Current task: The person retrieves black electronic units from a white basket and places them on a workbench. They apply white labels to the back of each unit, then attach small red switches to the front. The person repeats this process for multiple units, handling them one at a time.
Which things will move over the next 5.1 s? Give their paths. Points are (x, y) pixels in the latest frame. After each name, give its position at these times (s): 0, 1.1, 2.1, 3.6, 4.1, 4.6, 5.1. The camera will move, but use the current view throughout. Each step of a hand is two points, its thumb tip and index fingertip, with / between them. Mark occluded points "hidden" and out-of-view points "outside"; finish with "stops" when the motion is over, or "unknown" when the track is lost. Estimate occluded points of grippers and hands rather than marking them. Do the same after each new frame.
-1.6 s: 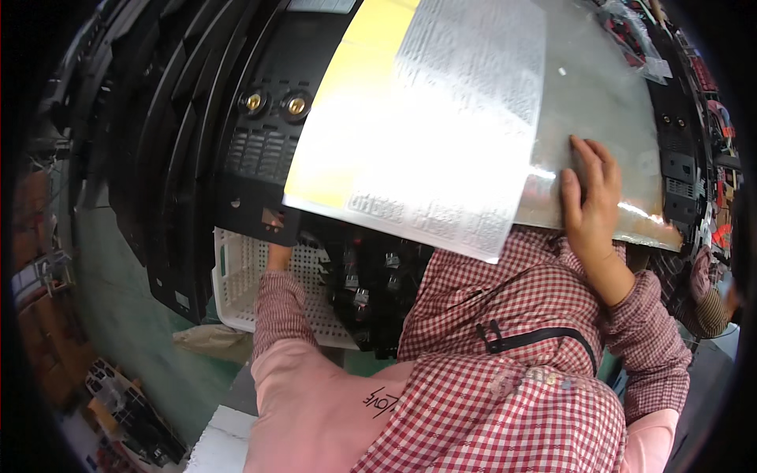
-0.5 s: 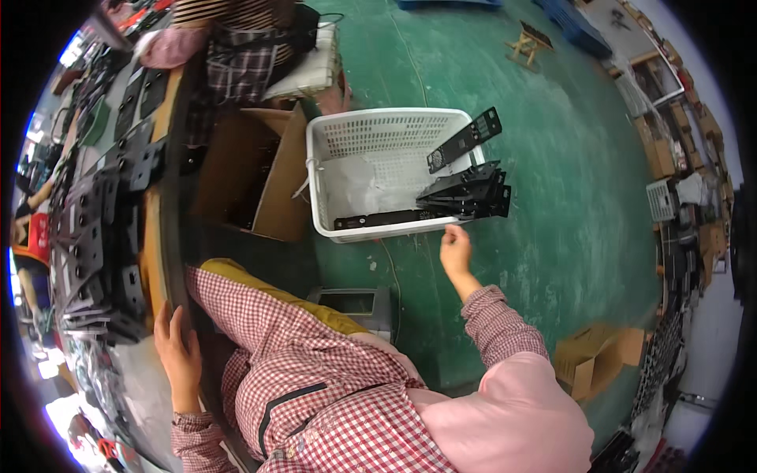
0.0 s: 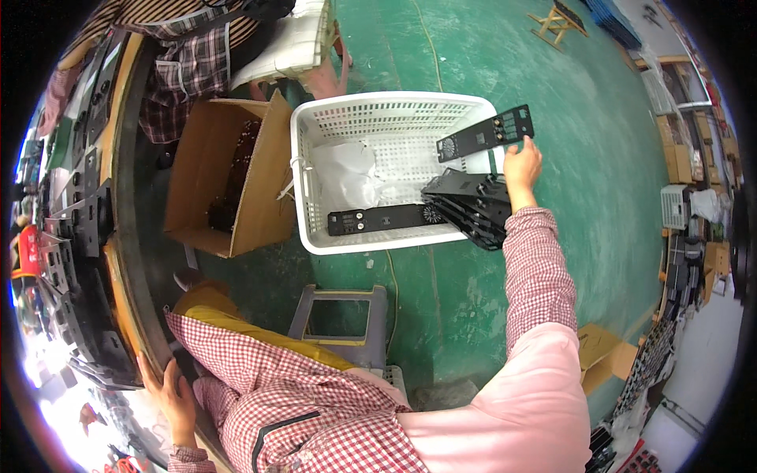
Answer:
black metal panel with fan vent: (484, 134) (475, 158) (453, 190) (436, 179) (432, 176) (420, 214) (203, 414)
black metal panel with fan vent: hidden hidden hidden hidden hidden (418, 223) (215, 388)
black metal panel with fan vent: hidden hidden hidden hidden hidden (423, 213) (208, 388)
black metal panel with fan vent: hidden hidden hidden hidden hidden (423, 211) (207, 394)
left hand: (175, 382)/(169, 363) (173, 386)/(168, 367) (178, 382)/(171, 365) (178, 381)/(172, 364) (180, 383)/(173, 365) (196, 377)/(181, 361) (204, 462)/(198, 415)
right hand: (514, 147)/(525, 138) (517, 150)/(526, 157) (503, 199)/(525, 198) (471, 173)/(490, 177) (489, 172)/(497, 174) (564, 269)/(556, 249) (528, 411)/(511, 389)

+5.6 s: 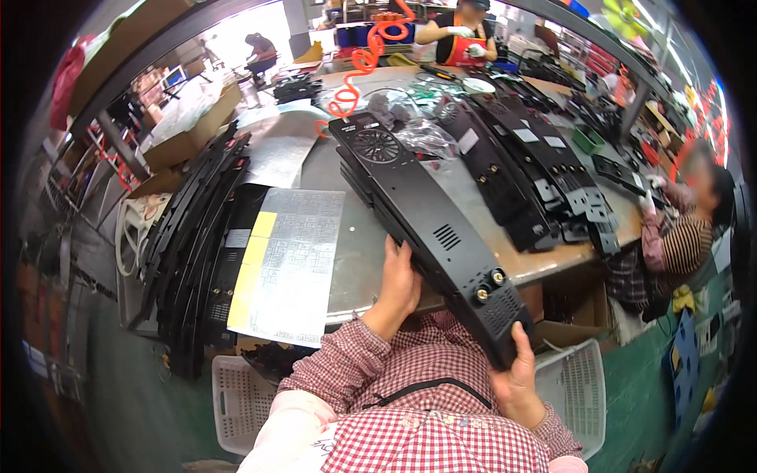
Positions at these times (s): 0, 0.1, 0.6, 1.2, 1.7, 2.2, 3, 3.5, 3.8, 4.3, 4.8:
black metal panel with fan vent: (428, 219) (408, 214) (390, 227) (388, 222) (405, 228) (404, 226) (381, 246) (479, 230) (476, 248) (452, 241) (445, 234)
black metal panel with fan vent: (396, 231) (376, 223) (353, 231) (353, 225) (335, 252) (332, 251) (319, 250) stops
black metal panel with fan vent: (406, 226) (381, 217) (356, 217) (377, 217) stops
black metal panel with fan vent: (415, 223) (395, 217) (378, 228) (379, 223) (396, 229) (398, 229) (419, 230) (413, 236) (404, 238) (398, 236) (403, 232)
yellow-backed sheet of silver labels: (287, 264) (287, 264) (287, 264) (287, 264) (287, 264) (287, 264) (287, 264) (287, 264) (287, 264) (287, 264) (252, 266)
left hand: (405, 236)/(404, 224) (387, 230)/(385, 220) (351, 225)/(340, 217) (354, 219)/(338, 208) (316, 237)/(310, 226) (355, 261)/(321, 219) (401, 225)/(360, 191) (447, 251)/(444, 232) (439, 250)/(433, 232) (422, 254)/(420, 229) (286, 229)/(276, 213)
right hand: (518, 325)/(506, 314) (493, 315)/(480, 306) (437, 336)/(427, 364) (387, 267)/(404, 222) (408, 280)/(419, 232) (407, 274)/(417, 232) (420, 267)/(418, 238) (518, 272)/(517, 239) (513, 283)/(510, 257) (477, 257)/(473, 241) (461, 254)/(463, 233)

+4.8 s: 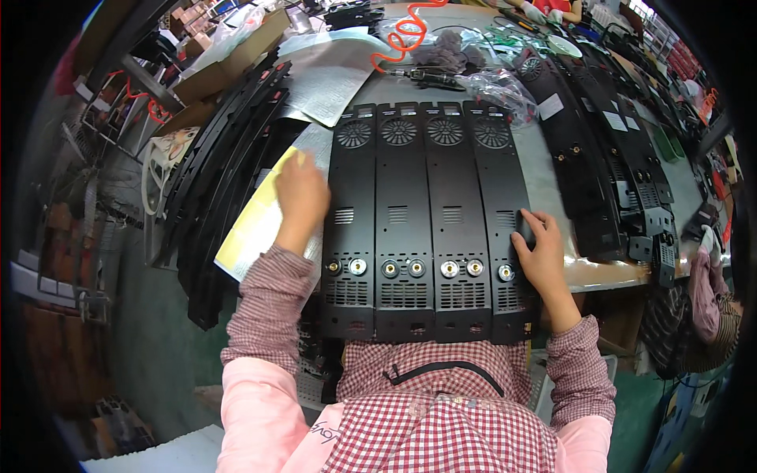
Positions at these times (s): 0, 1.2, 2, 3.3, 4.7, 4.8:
yellow-backed sheet of silver labels: (274, 219) (298, 357) (306, 327) (345, 304) stops
silver specification label: hidden hidden (360, 331) (360, 209) (355, 199) (356, 199)
left hand: (322, 173)/(312, 154) (310, 367)/(315, 355) (346, 285)/(346, 287) (336, 218)/(331, 218) (335, 206)/(328, 206) (335, 206)/(328, 206)
right hand: (516, 236)/(524, 213) (410, 370)/(404, 351) (372, 306)/(359, 285) (359, 204)/(344, 175) (362, 197)/(365, 161) (362, 198)/(366, 162)

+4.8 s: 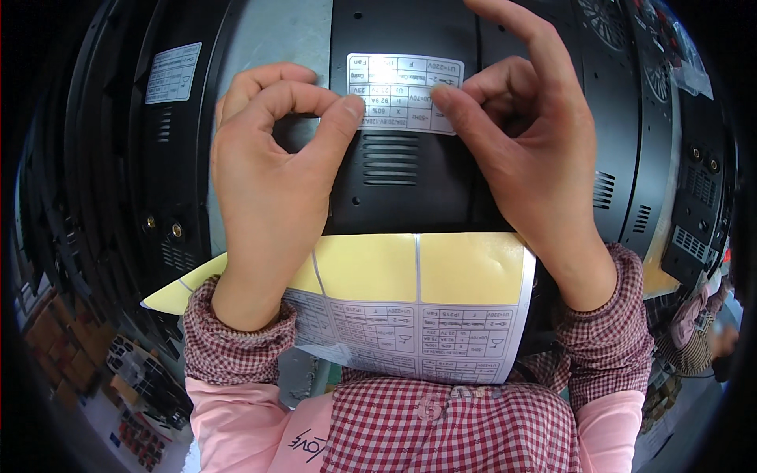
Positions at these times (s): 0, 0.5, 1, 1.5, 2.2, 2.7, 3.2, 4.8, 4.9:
yellow-backed sheet of silver labels: (378, 304) (378, 304) (378, 304) (378, 304) (390, 301) (503, 359) (557, 400) (576, 442) (578, 439)
silver specification label: (405, 93) (401, 94) (401, 93) (405, 95) (415, 99) (443, 137) stops
left hand: (350, 112)/(328, 110) (351, 113)/(327, 108) (352, 111)/(328, 109) (405, 139)/(407, 61) (405, 133)/(374, 29) outside/(491, 450) (547, 464)/outside outside outside/(381, 431)
right hand: (433, 102)/(455, 11) (433, 104)/(452, 14) (432, 102)/(450, 16) (448, 93)/(468, 7) (520, 330)/(559, 234) (570, 452)/(593, 431) (579, 465)/(602, 454) (644, 451)/(649, 454) (645, 450)/(651, 451)

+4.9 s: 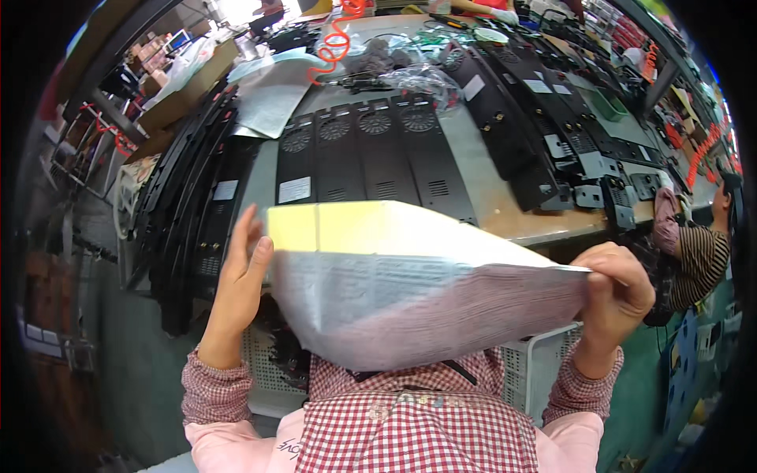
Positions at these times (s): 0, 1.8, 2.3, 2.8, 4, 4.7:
yellow-backed sheet of silver labels: (414, 284) (438, 285) (450, 275) (414, 302) (383, 246) (383, 246)
silver specification label: hidden hidden hidden (381, 266) (343, 180) (340, 177)
left hand: (270, 239)/(258, 208) (435, 296)/(399, 280) (287, 287)/(290, 281) (356, 268)/(359, 271) (330, 195)/(322, 193) (326, 190)/(317, 193)
right hand: (579, 272)/(590, 264) (491, 302)/(509, 283) (566, 306)/(577, 289) (427, 280)/(418, 232) (344, 177)/(335, 167) (352, 177)/(350, 150)

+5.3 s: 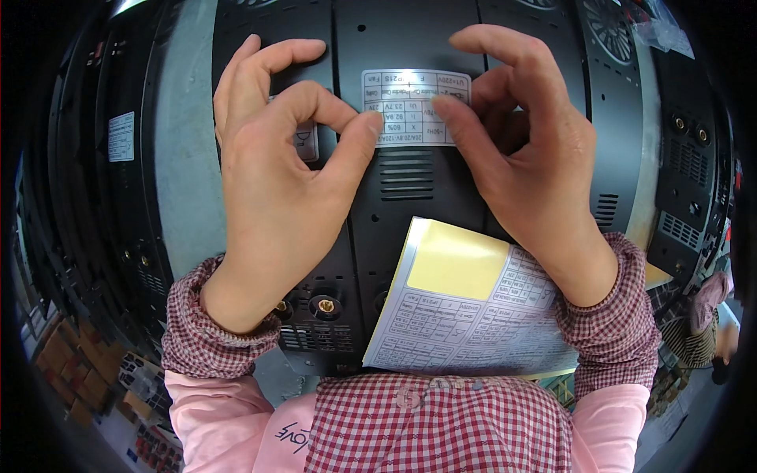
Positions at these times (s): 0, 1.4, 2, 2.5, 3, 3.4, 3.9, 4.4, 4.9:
yellow-backed sheet of silver labels: (483, 304) (483, 304) (508, 317) (496, 298) (515, 292) stops
silver specification label: (416, 109) (410, 107) (402, 97) (402, 110) stops
silver specification label: (526, 279) (526, 279) (551, 302) (543, 309) (591, 208) (550, 136) (536, 128) stops
left hand: (360, 124)/(336, 127) (361, 121)/(350, 71) (429, 178)/(438, 104) (456, 239)/(425, 235) (518, 195)/(513, 173) (505, 139)/(485, 136) (484, 136)/(462, 134) stops
right hand: (443, 104)/(446, 32) (456, 101)/(468, 21) (531, 294)/(534, 266) (549, 300)/(553, 292) (598, 167)/(598, 145) (573, 124)/(584, 68) (556, 111)/(590, 70) stops

